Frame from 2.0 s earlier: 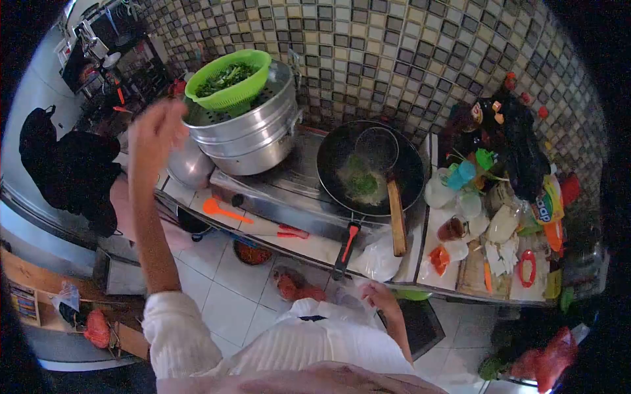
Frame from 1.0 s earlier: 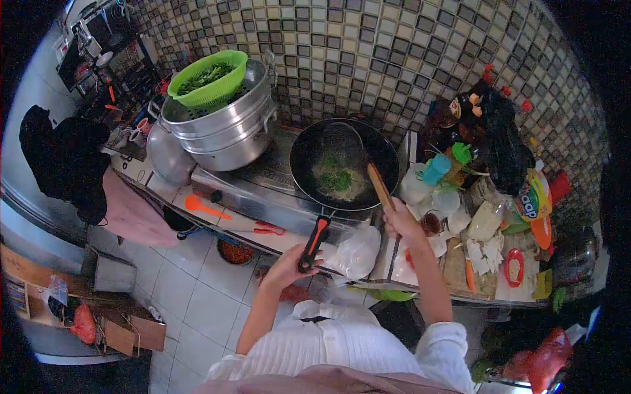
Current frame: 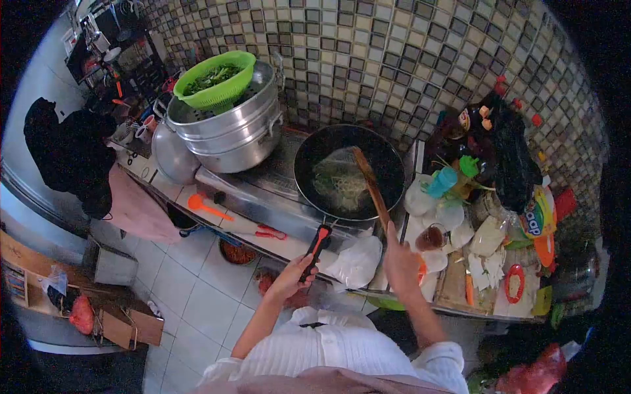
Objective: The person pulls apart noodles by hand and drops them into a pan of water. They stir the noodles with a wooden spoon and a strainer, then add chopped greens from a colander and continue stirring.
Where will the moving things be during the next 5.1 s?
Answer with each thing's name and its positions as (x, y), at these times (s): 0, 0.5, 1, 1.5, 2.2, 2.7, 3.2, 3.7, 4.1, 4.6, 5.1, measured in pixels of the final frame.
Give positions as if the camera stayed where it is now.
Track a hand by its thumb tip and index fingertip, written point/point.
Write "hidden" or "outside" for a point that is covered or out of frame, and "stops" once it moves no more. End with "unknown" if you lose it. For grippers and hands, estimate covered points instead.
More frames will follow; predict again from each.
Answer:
wire strainer with wooden handle: (362, 167) (360, 169) (390, 175) (376, 176) (391, 165) (367, 182) (373, 170) (373, 176) (377, 181) (383, 166) (393, 165)
noodles with chopped greens: (340, 183) (341, 185) (343, 178) (337, 169) (342, 178) (341, 186) (349, 190) (347, 192) (347, 190) (354, 190) (353, 188)
right hand: (392, 254)/(393, 225) (397, 256)/(399, 227) (403, 234)/(407, 219) (399, 246)/(399, 231) (401, 236)/(408, 219) (393, 241)/(397, 224) (405, 258)/(409, 234) (388, 247)/(396, 226) (380, 245)/(390, 235) (396, 246)/(403, 238) (397, 224)/(403, 224)

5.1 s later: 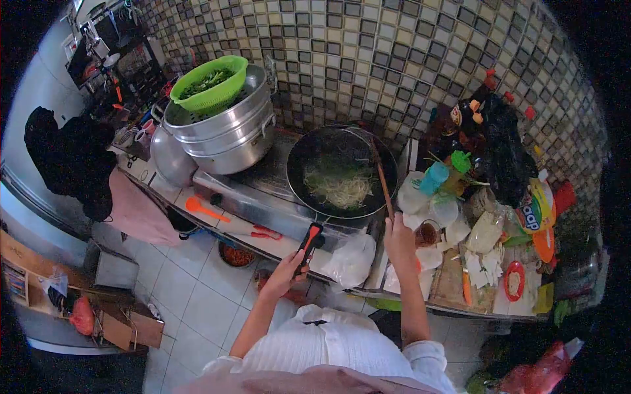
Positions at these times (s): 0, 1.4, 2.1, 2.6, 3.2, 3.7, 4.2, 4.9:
wire strainer with wooden handle: (376, 159) (361, 176) (354, 189) (351, 186) (354, 186) (355, 185) (356, 185) (379, 158)
noodles with chopped greens: (339, 183) (341, 175) (349, 159) (341, 159) (334, 147) (334, 147) (333, 153) (339, 159)
left hand: (302, 251)/(311, 257) (310, 252)/(312, 254) (309, 252)/(313, 254) (308, 255)/(311, 257) (291, 211)/(294, 205) (217, 311)/(432, 314) (314, 297)/(333, 293) (308, 253)/(306, 259)
right hand: (387, 220)/(394, 220) (374, 252)/(383, 243) (370, 281)/(379, 267) (370, 286)/(378, 267) (365, 285)/(378, 269) (370, 282)/(379, 268) (371, 279)/(380, 267) (384, 231)/(395, 222)

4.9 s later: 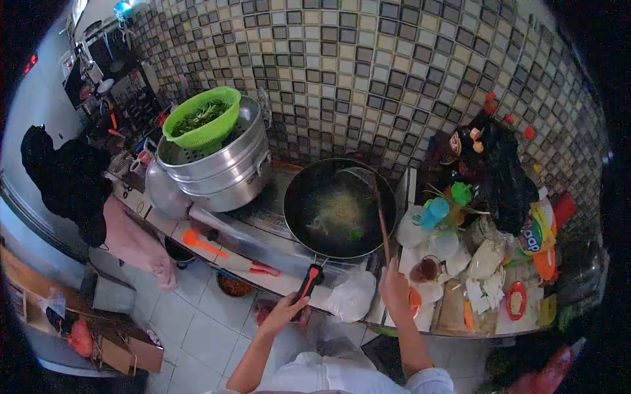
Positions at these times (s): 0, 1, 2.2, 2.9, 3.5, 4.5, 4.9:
wire strainer with wooden handle: (378, 197) (363, 214) (361, 205) (360, 196) (376, 201) (365, 232) (378, 223)
noodles with chopped greens: (338, 213) (340, 208) (328, 217) (321, 211) (334, 231) (350, 241) (369, 248)
left hand: (308, 297)/(306, 302) (309, 294)/(318, 296) (314, 293)/(306, 297) stops
right hand: (384, 270)/(395, 260) (381, 285)/(387, 281) (370, 275)/(379, 268) (373, 257)/(379, 256) (403, 289)/(410, 278) (396, 299)/(398, 289) (404, 301)/(408, 288)

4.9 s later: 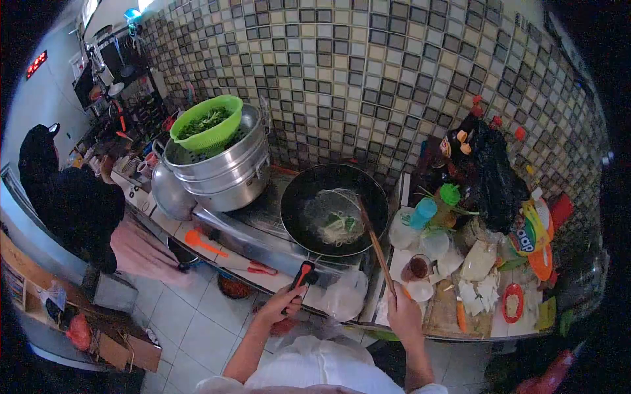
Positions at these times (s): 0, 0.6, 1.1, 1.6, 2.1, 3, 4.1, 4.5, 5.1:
wire strainer with wooden handle: (365, 220) (352, 207) (344, 215) (347, 203) (352, 201) (346, 204) (356, 188) (369, 194) (353, 208)
noodles with chopped greens: (340, 228) (341, 224) (340, 222) (339, 217) (335, 224) (335, 223) (332, 220) (334, 218) (324, 217)
right hand: (390, 295)/(394, 283) (368, 282)/(377, 274) (370, 280)/(379, 270) (363, 270)/(371, 262) (361, 275)/(370, 263) (352, 276)/(360, 269) (369, 265)/(374, 263) (372, 259)/(380, 259) (379, 280)/(386, 276)

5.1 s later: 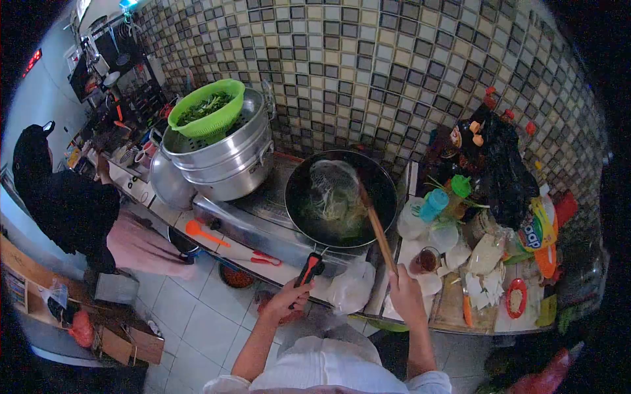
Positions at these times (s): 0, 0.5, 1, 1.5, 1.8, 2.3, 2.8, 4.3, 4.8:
wire strainer with wooden handle: (364, 198) (381, 198) (356, 225) (368, 212) (352, 226) (355, 195) (359, 195) (353, 194) (342, 197)
noodles with chopped greens: (333, 207) (346, 209) (322, 216) (337, 214) (332, 219) (340, 210) (338, 213) (335, 207) (334, 208)
right hand: (391, 274)/(397, 269) (393, 259)/(398, 259) (386, 283)/(381, 285) (396, 289)/(399, 289) (382, 294)/(387, 292) (372, 270)/(378, 263) (377, 266)/(384, 254) (366, 274)/(373, 259) (354, 284)/(363, 271)

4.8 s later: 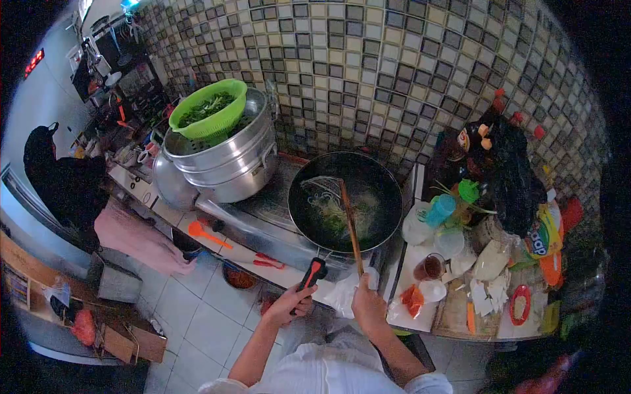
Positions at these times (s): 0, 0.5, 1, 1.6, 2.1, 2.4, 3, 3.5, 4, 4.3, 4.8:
wire strainer with wooden handle: (346, 202) (354, 205) (381, 188) (358, 223) (361, 198) (358, 215) (358, 205) (389, 194) (353, 217) (344, 210) (366, 198)
noodles with chopped greens: (338, 213) (340, 217) (349, 215) (335, 216) (341, 213) (338, 222) (339, 215) (341, 212) (332, 213) (326, 207) (340, 214)
right hand: (357, 291)/(367, 278) (375, 285)/(382, 273) (394, 255)/(404, 247) (377, 286)/(380, 284) (383, 296)/(390, 292) (375, 293)/(383, 287) (376, 277)/(384, 275) (392, 265)/(402, 262) (370, 283)/(375, 279) (368, 299)/(373, 294) (376, 280)/(387, 272)

